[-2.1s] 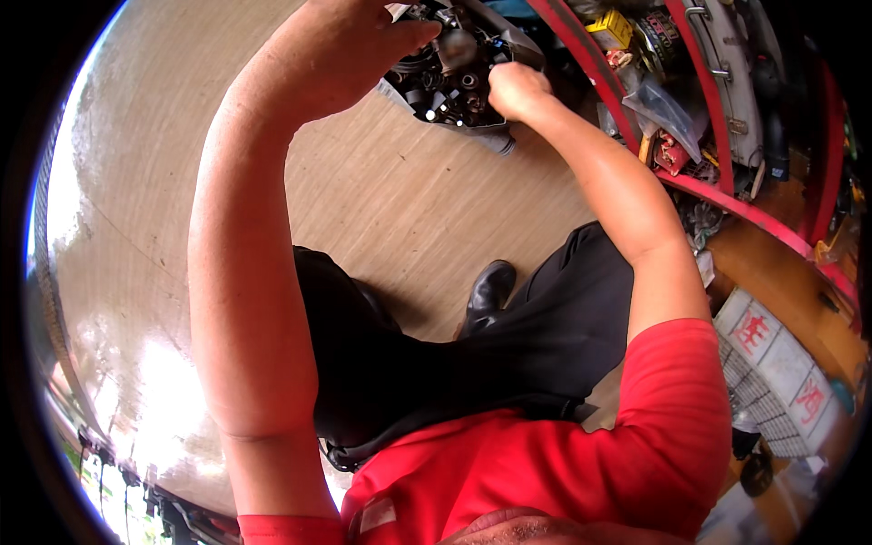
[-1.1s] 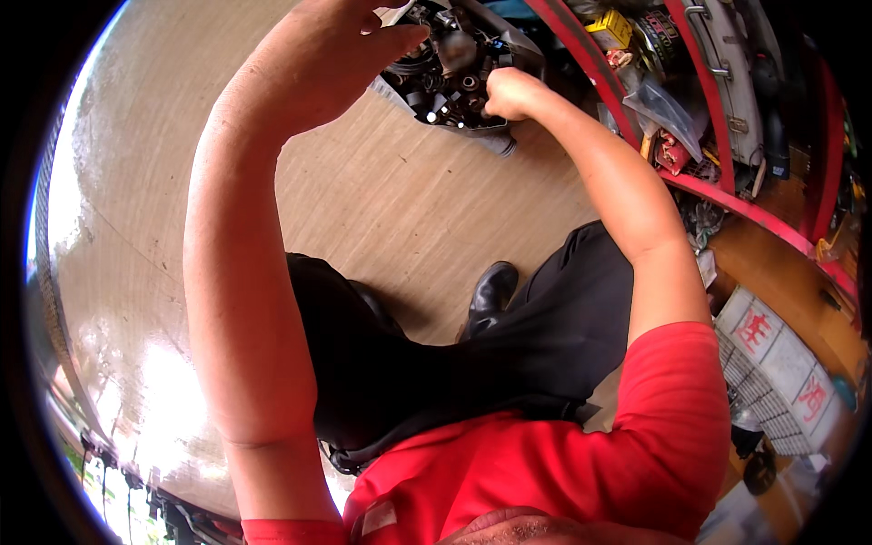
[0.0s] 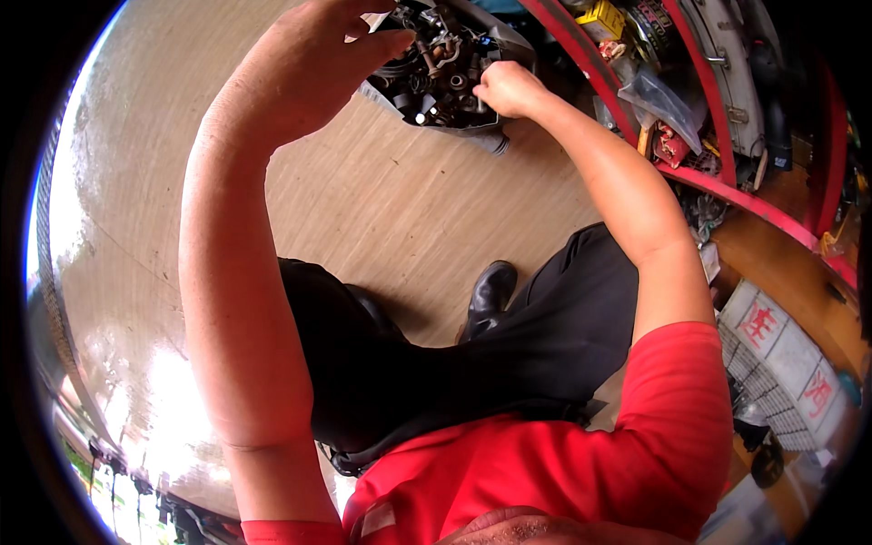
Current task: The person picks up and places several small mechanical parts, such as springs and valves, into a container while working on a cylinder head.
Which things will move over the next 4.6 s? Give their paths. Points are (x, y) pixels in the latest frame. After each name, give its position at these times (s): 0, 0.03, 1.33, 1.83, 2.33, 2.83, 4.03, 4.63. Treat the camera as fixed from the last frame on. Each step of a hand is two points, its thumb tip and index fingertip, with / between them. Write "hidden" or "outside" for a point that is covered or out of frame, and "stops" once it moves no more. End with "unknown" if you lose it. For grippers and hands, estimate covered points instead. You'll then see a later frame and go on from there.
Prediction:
shiny cylindrical metal fitting: (426, 106) (426, 106) hidden (478, 79) hidden hidden hidden hidden
right hand: (473, 92)/(486, 92) (475, 84)/(489, 86) (442, 123)/(444, 113) (479, 64)/(485, 58) (468, 122)/(448, 123) (465, 119)/(460, 121) (443, 95)/(440, 84) (425, 99)/(423, 84)

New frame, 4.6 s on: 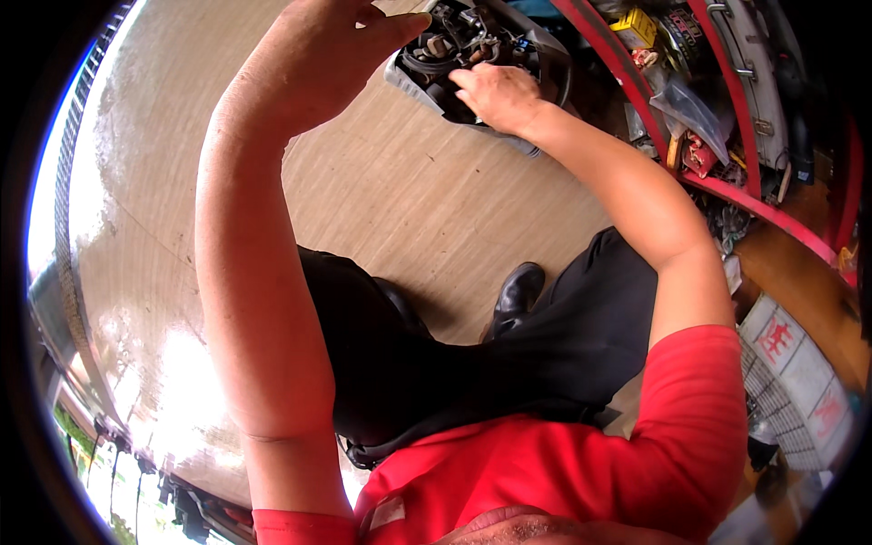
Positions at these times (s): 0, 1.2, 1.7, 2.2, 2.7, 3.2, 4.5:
left hand: (431, 23)/outside (410, 30)/(393, 2) (414, 28)/(396, 1) (394, 2)/outside (411, 12)/outside (380, 13)/outside (351, 26)/outside
right hand: (460, 97)/(458, 82) (460, 106)/(451, 101) (450, 105)/(445, 100) (483, 97)/(473, 97) (461, 100)/(459, 101) (455, 97)/(450, 94) (491, 118)/(493, 116)

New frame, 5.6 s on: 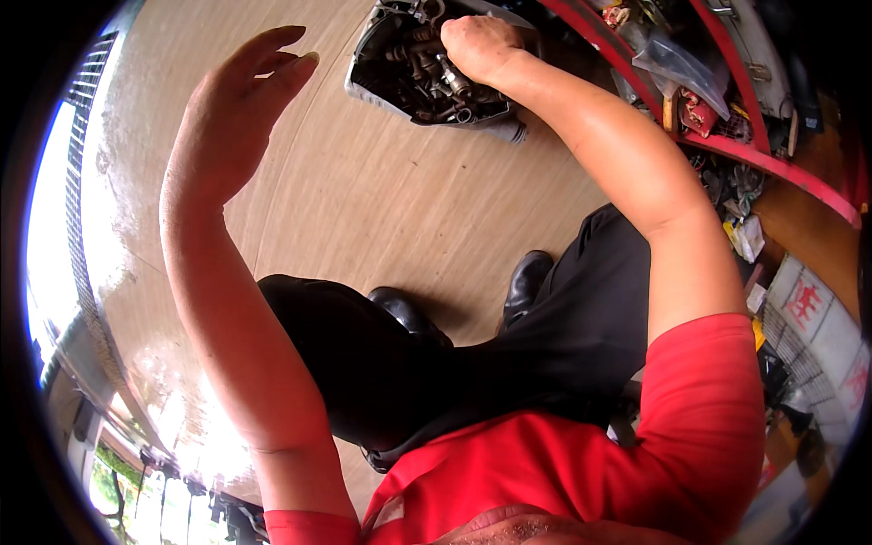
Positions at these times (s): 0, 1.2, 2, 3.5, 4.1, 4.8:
left hand: (309, 60)/(297, 33) (288, 67)/(272, 49) (292, 68)/(271, 46) (337, 43)/(329, 12) (372, 148)/(392, 119) (373, 163)/(399, 118)
right hand: (459, 41)/(460, 41) (414, 97)/(415, 97) (409, 89)/(411, 87) (427, 107)/(425, 107) (444, 97)/(443, 96) (408, 100)/(409, 92)

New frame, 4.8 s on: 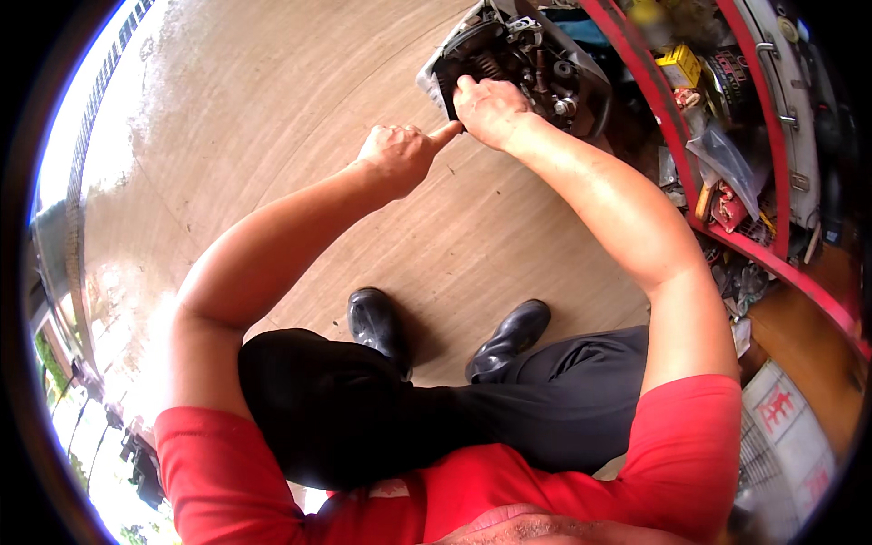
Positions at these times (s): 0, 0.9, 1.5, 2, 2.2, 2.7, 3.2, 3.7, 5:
right hand: (470, 107)/(471, 101) (467, 113)/(450, 101) (465, 111)/(459, 103) (503, 124)/(498, 119) (503, 117)/(499, 114) (537, 183)/(540, 177) (561, 327)/(568, 324) (602, 356)/(607, 357) (466, 105)/(464, 98)

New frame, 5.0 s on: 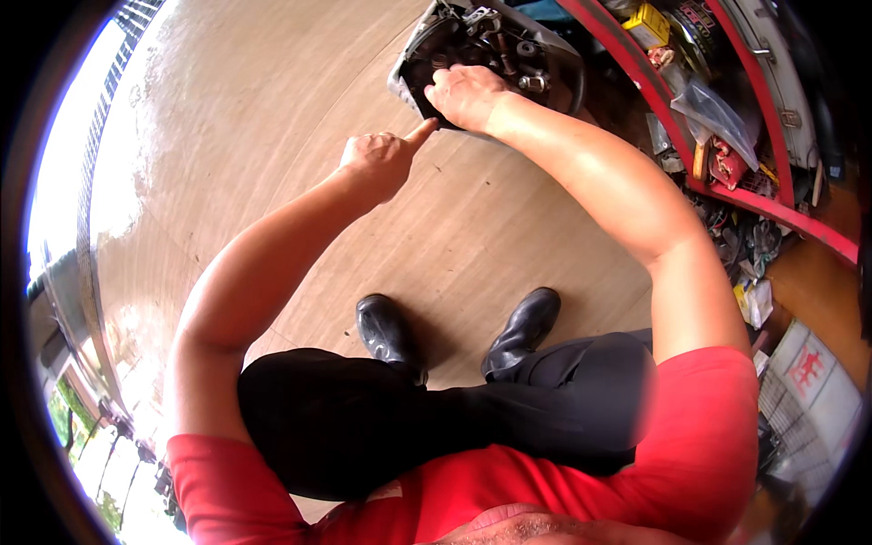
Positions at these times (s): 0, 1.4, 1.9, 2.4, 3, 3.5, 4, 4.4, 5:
right hand: (442, 101)/(440, 95) (431, 95)/(425, 85) (461, 96)/(459, 87) (430, 102)/(431, 93) (446, 98)/(442, 86) (456, 105)/(454, 98) (429, 110)/(426, 100) (471, 111)/(469, 105) (424, 98)/(422, 92)

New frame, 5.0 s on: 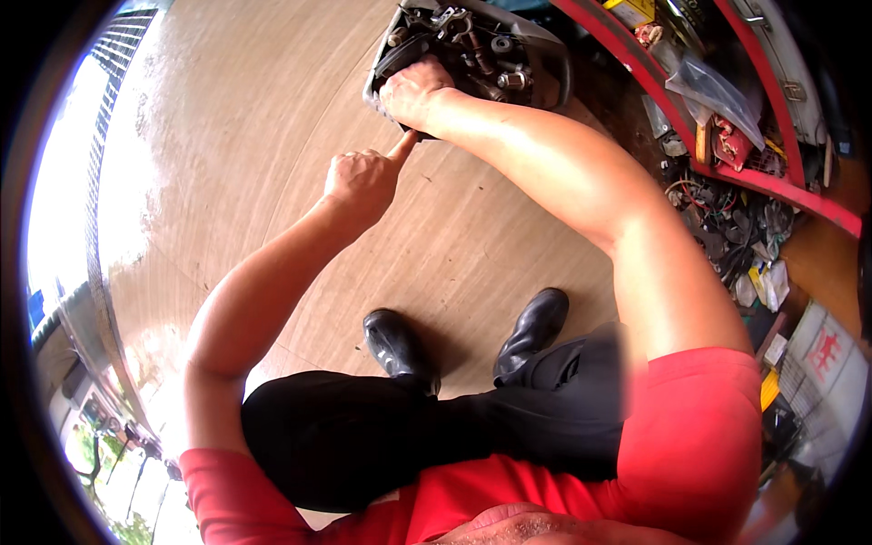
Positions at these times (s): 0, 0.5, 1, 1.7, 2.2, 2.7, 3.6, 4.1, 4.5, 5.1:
round black part with metal center: (403, 54) (403, 50) (405, 52) (408, 49) (409, 52) (409, 52) (409, 52) (418, 68) (419, 78) (445, 100)
small dark bolt: hidden hidden hidden hidden (433, 75) (438, 58) hidden hidden hidden hidden
left hand: (375, 177)/(412, 131) (377, 177)/(413, 131) (380, 181)/(414, 131) (379, 179)/(413, 131) (394, 179)/(420, 129) (385, 175)/(419, 125) (373, 178)/(408, 131) (373, 181)/(410, 129) (378, 178)/(414, 128) (409, 212)/(438, 181)
right hand: (406, 109)/(404, 102) (394, 96)/(397, 98) (392, 95)/(399, 100) (405, 95)/(409, 95) (435, 75)/(430, 71) (448, 54)/(430, 59) (432, 130)/(431, 118) (454, 108)/(458, 106) (432, 78)/(416, 66) (475, 100)/(468, 98)

